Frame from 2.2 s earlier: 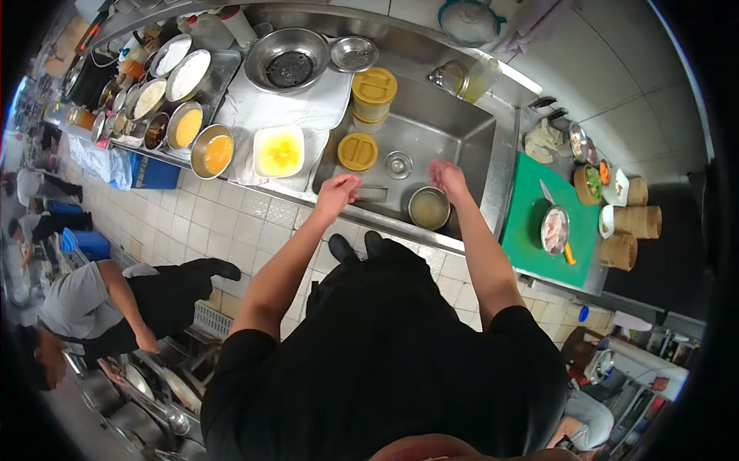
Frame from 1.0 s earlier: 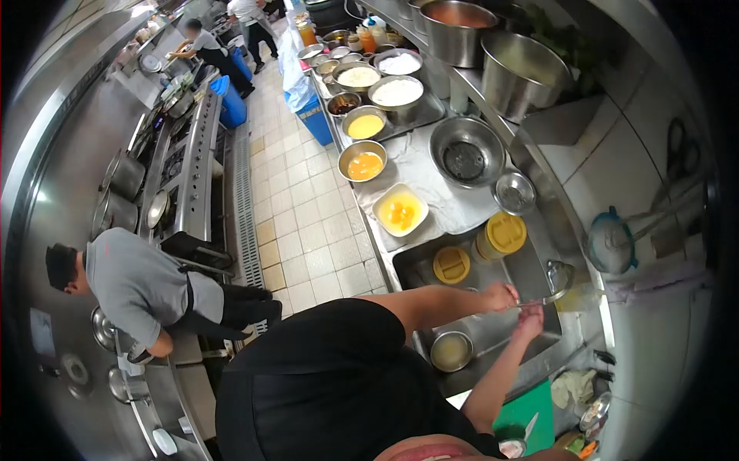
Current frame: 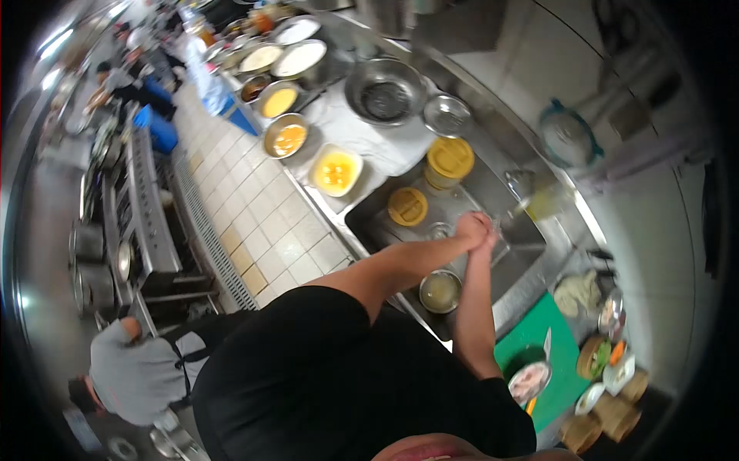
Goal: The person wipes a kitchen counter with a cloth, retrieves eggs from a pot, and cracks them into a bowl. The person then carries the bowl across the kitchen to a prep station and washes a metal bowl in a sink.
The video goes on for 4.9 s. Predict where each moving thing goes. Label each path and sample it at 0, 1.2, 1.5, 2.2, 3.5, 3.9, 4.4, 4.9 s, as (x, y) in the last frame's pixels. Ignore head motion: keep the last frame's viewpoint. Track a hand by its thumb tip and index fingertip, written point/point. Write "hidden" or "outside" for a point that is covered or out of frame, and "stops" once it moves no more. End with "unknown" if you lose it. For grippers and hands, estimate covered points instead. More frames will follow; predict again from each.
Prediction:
left hand: (484, 226)/(488, 227) (456, 248)/(454, 247) (402, 267)/(401, 264) (418, 253)/(411, 256) (264, 304)/(267, 307) (258, 290)/(263, 294) (249, 296)/(255, 299) (260, 305)/(262, 306)
right hand: (487, 223)/(478, 214) (504, 210)/(518, 201) (497, 210)/(520, 193) (460, 257)/(455, 266) (424, 277)/(431, 272) (424, 272)/(429, 265) (397, 210)/(400, 208) (422, 242)/(427, 249)

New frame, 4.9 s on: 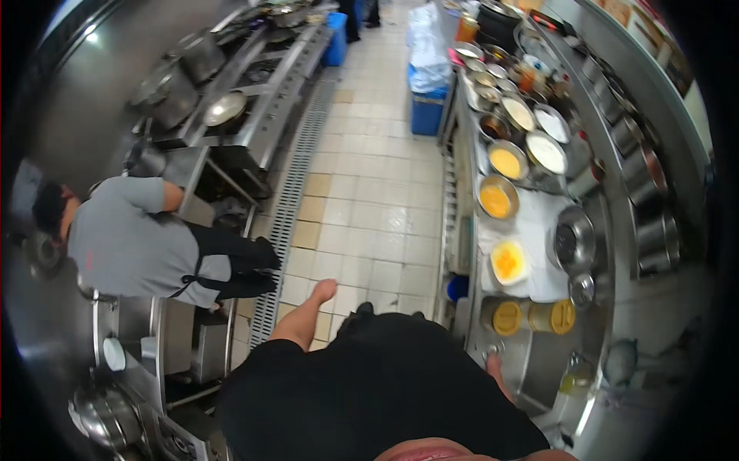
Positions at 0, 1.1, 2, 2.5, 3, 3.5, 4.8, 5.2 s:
small steel bowl: (582, 288) (582, 288) (582, 288) (582, 288) (593, 302) (558, 329) (588, 296) (540, 334)
left hand: (337, 286)/(334, 286) (343, 292)/(344, 294) (338, 288)/(339, 296) (356, 295)/(355, 300) (362, 293)/(360, 299) (406, 283)/(401, 287) (348, 292)/(343, 295) (463, 292)/(458, 292)
right hand: (494, 350)/(489, 355) (492, 364)/(495, 366) (579, 301)/(580, 310) (585, 304)/(582, 308) (593, 317)/(592, 318) (560, 341)/(562, 344) (588, 314)/(586, 315) (543, 350)/(546, 349)

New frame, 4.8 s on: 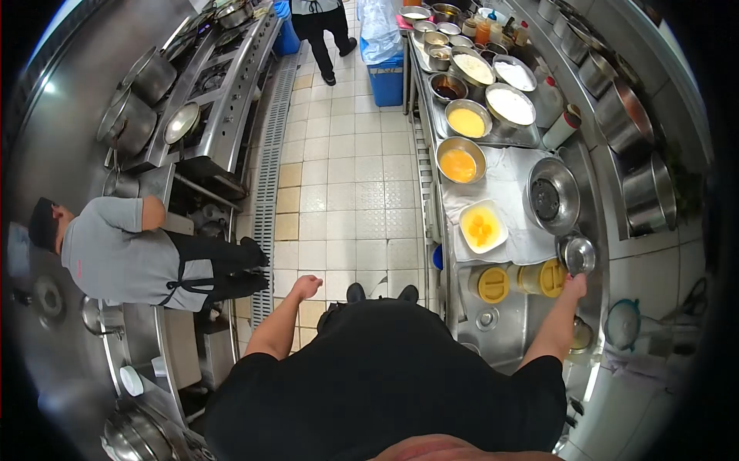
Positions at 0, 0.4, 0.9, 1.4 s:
small steel bowl: (578, 255) (526, 302) (516, 326) (537, 328)
left hand: (321, 281)/(318, 284) (428, 270)/(424, 269) (510, 313)/(501, 313) (527, 327)/(525, 327)
right hand: (582, 273)/(579, 274) (533, 319)/(537, 317) (548, 334)/(544, 331) (571, 326)/(571, 329)

